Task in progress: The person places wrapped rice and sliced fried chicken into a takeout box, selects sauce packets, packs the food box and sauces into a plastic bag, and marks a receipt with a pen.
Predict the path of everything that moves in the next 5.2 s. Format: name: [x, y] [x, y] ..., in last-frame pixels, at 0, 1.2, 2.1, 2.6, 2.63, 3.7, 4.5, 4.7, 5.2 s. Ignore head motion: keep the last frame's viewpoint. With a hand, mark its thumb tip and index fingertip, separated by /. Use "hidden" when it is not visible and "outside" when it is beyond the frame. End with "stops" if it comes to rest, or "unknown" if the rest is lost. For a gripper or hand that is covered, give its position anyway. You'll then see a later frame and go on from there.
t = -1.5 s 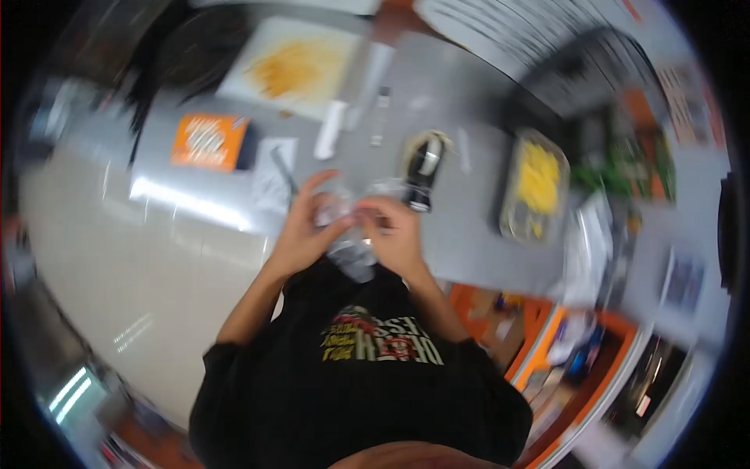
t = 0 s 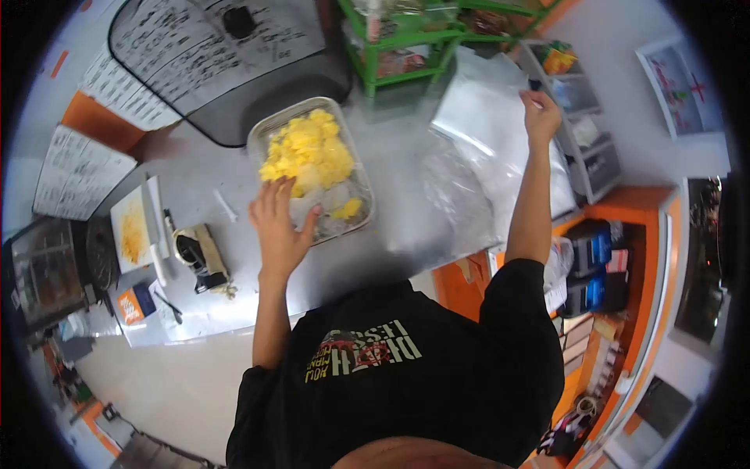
clear plastic carrier bag: [498, 123] [475, 341] [250, 394] [242, 397] [245, 405] [242, 411] [265, 377] [265, 373] [228, 395]
left hand: [313, 209]/[293, 179] [388, 340]/[404, 323] [236, 409]/[235, 405] [224, 413]/[224, 409] [223, 411]/[224, 408] [210, 414]/[211, 409] [253, 388]/[256, 384] [246, 389]/[249, 387] [230, 410]/[227, 405]
right hand: [523, 92]/[528, 94] [589, 344]/[589, 343] [274, 369]/[282, 369] [265, 381]/[236, 358] [259, 392]/[231, 368] [269, 411]/[265, 403] [256, 388]/[263, 383] [277, 357]/[272, 355] [227, 383]/[226, 383]

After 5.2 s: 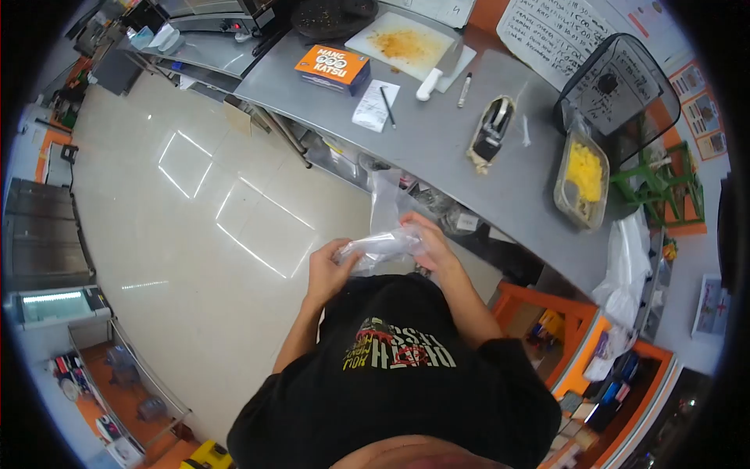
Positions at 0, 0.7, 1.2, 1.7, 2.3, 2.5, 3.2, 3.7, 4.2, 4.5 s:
clear plastic carrier bag: [382, 234] [286, 186] [300, 99] [278, 62] [267, 88] [266, 81] [285, 87] [286, 97] stops
left hand: [351, 252]/[349, 245] [263, 188]/[261, 184] [270, 107]/[258, 103] [264, 55]/[270, 47] [254, 63]/[260, 61] [252, 68]/[256, 64] [264, 94]/[277, 69] [264, 92]/[277, 78] [267, 86]/[281, 80] [261, 90]/[272, 88]
right hand: [406, 223]/[403, 221] [301, 195]/[300, 177] [349, 77]/[353, 68] [304, 70]/[312, 45] [290, 104]/[298, 99] [297, 91]/[309, 85] [288, 105]/[316, 86] [297, 109]/[312, 107] [296, 99]/[308, 97] [294, 115]/[309, 106]

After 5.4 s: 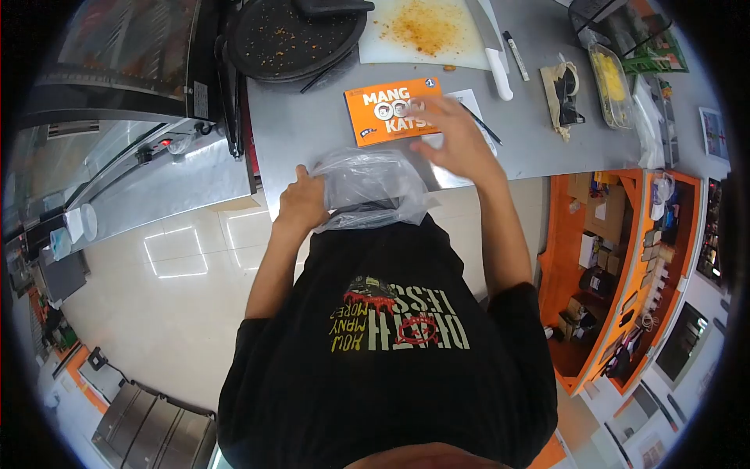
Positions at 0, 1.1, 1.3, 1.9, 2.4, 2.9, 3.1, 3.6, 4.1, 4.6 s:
clear plastic carrier bag: [369, 188] [351, 227] [351, 218] [373, 180] [384, 174] [382, 164] [363, 171] [368, 170] [394, 166] [412, 167]
orange and blue takeout box: [394, 111] [337, 182] [349, 179] [373, 182] [381, 174] [382, 174] [363, 171] [366, 165] [363, 148] [366, 149]
left hand: [321, 215]/[319, 183] [332, 212]/[336, 183] [337, 201]/[341, 164] [324, 174]/[328, 169] [330, 191]/[335, 151] [331, 201]/[335, 149] [311, 196]/[310, 155] [396, 183]/[412, 151] [402, 156]/[392, 116] [397, 189]/[402, 143]
right hand: [416, 158]/[398, 118] [367, 225]/[346, 146] [374, 216]/[356, 144] [395, 220]/[372, 151] [400, 204]/[370, 146] [381, 191]/[362, 145] [385, 187]/[375, 150] [427, 168]/[428, 164] [428, 201]/[439, 169] [483, 162]/[492, 133]

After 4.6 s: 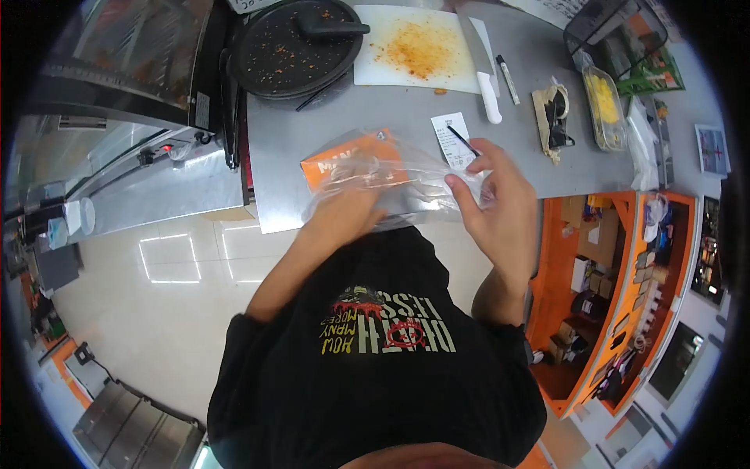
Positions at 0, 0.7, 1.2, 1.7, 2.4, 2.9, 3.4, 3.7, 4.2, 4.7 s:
clear plastic carrier bag: [387, 185] [317, 191] [338, 195] [344, 189] [361, 189] [377, 197] [414, 186] [388, 196] [373, 189] [402, 172]
orange and blue takeout box: [353, 168] [358, 184] [362, 182] [376, 187] stops
thin clear plastic glove: hidden hidden hidden hidden [618, 63] [595, 50] [571, 91] [348, 191] hidden hidden
left hand: [380, 208]/[386, 164] [266, 195]/[267, 187] [293, 210]/[279, 177] [277, 198]/[278, 175] [277, 179]/[269, 176] [300, 244]/[287, 219] [331, 156]/[339, 159] [328, 196]/[326, 158] [244, 185]/[265, 182] [428, 219]/[434, 158]
right hand: [455, 181]/[464, 154] [339, 212]/[314, 179] [346, 204]/[325, 159] [352, 185]/[349, 162] [595, 75]/[594, 70] [592, 57]/[593, 53] [594, 121]/[599, 110] [330, 209]/[317, 207] [428, 236]/[440, 217] [458, 235]/[449, 212]

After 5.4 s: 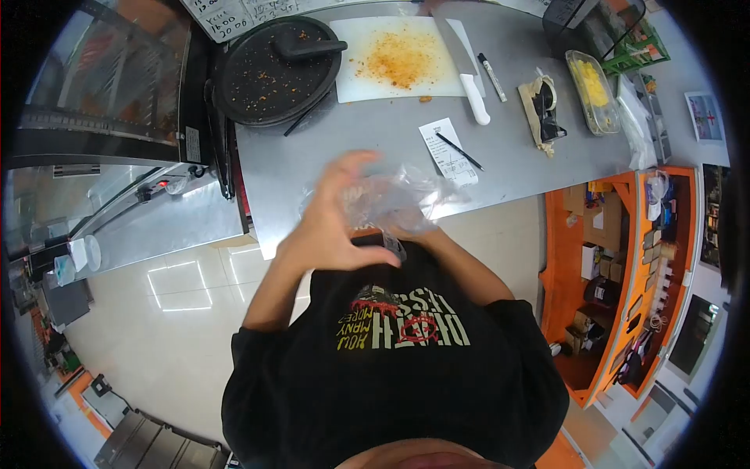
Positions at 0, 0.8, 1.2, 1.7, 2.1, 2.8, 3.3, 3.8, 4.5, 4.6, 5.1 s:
clear plastic carrier bag: [387, 205] [361, 241] [325, 234] [325, 235] [331, 260] [337, 264] [296, 261] [317, 250] [331, 206] [332, 209] [330, 198]
orange and blue takeout box: [363, 213] [368, 200] [362, 200] [375, 210] [374, 222] [370, 214] [331, 207] [374, 215] [335, 188] stops
left hand: [401, 252]/[375, 169] [359, 213]/[356, 179] [378, 219]/[380, 187] [355, 197]/[360, 188] [361, 204]/[377, 168] [352, 236]/[313, 224] [301, 199]/[264, 214] [335, 217]/[335, 205] [331, 185]/[327, 176] [331, 183]/[327, 175] [323, 175]/[320, 179]
right hand: [368, 219]/[360, 204] [358, 234]/[349, 212] [334, 234]/[330, 223] [402, 198]/[355, 151] [393, 184]/[353, 181] [388, 165]/[340, 200] [361, 198]/[322, 163] [374, 147]/[339, 157] [481, 300]/[482, 287] [494, 329]/[501, 322] [582, 85]/[583, 81]

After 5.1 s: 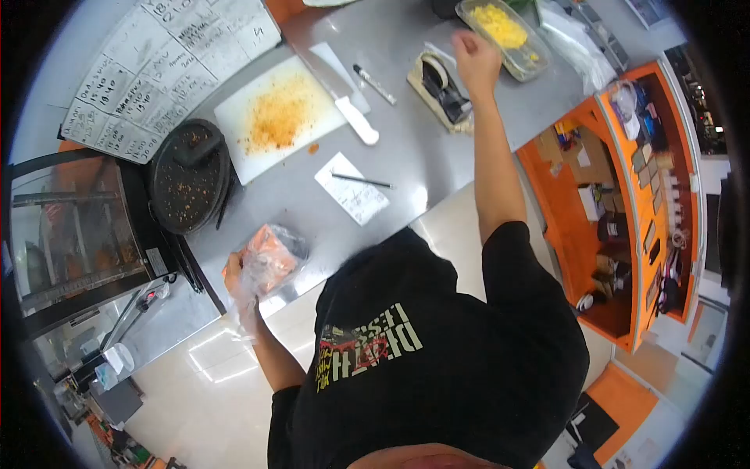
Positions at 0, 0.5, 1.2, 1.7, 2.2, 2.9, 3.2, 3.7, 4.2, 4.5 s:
clear plastic carrier bag: [262, 272] [259, 267] [260, 265] [238, 277] [252, 289] [265, 292] [264, 294] [264, 293] [264, 289] [266, 287]
orange and blue takeout box: [265, 259] [266, 259] [263, 263] [258, 264] [238, 272] stops
small white cable tie: [439, 53] [438, 51] [442, 39] [329, 145] [242, 259] [252, 268] [252, 268] [252, 266] [251, 266] [256, 263]
left hand: [249, 256]/[249, 259] [238, 257]/[242, 264] [252, 269]/[241, 256] [251, 275]/[241, 264] [248, 287]/[237, 273] [247, 276]/[241, 272] stops
right hand: [454, 43]/[455, 38] [454, 63]/[454, 58] [461, 35]/[460, 34] [250, 265]/[248, 263] [241, 263]/[233, 259] [249, 272]/[246, 263] [251, 271]/[248, 262] [253, 272]/[248, 263] [247, 262]/[244, 259] [255, 240]/[251, 238]

